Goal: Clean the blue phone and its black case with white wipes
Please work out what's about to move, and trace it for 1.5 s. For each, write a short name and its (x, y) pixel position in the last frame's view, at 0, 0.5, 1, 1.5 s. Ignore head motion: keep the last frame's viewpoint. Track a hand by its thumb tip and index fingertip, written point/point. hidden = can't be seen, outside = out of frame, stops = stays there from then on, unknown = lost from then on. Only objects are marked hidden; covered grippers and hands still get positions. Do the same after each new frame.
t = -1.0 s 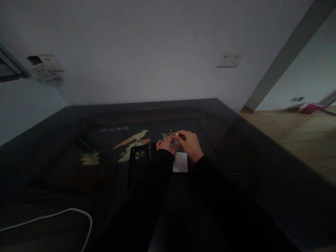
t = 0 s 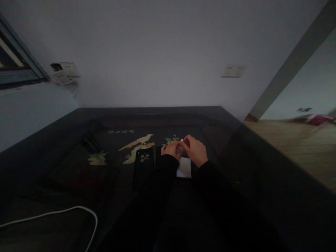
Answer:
white wipe: (184, 168) (183, 166) (184, 166) (175, 187)
left hand: (183, 150)/(180, 144) (183, 151)/(174, 137) (174, 169)/(174, 155) (169, 178)/(170, 180)
right hand: (180, 142)/(185, 142) (184, 169)/(192, 170) (189, 166)/(191, 164) (176, 181)/(176, 178)

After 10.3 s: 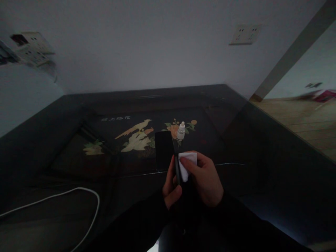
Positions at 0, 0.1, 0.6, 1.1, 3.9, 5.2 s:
white wipe: (187, 163) (185, 169) (185, 181) (184, 191) (173, 210) (186, 189)
black phone case: (180, 189) (180, 191) (174, 185) (173, 182) hidden (170, 183)
left hand: (180, 185)/(176, 158) (179, 184)/(173, 158) (173, 179)/(168, 158) (169, 176)/(165, 157) unknown
right hand: (182, 159)/(180, 158) (180, 164)/(179, 164) (179, 173)/(179, 176) (178, 180)/(178, 184) (172, 219)/(160, 220) (185, 188)/(179, 187)

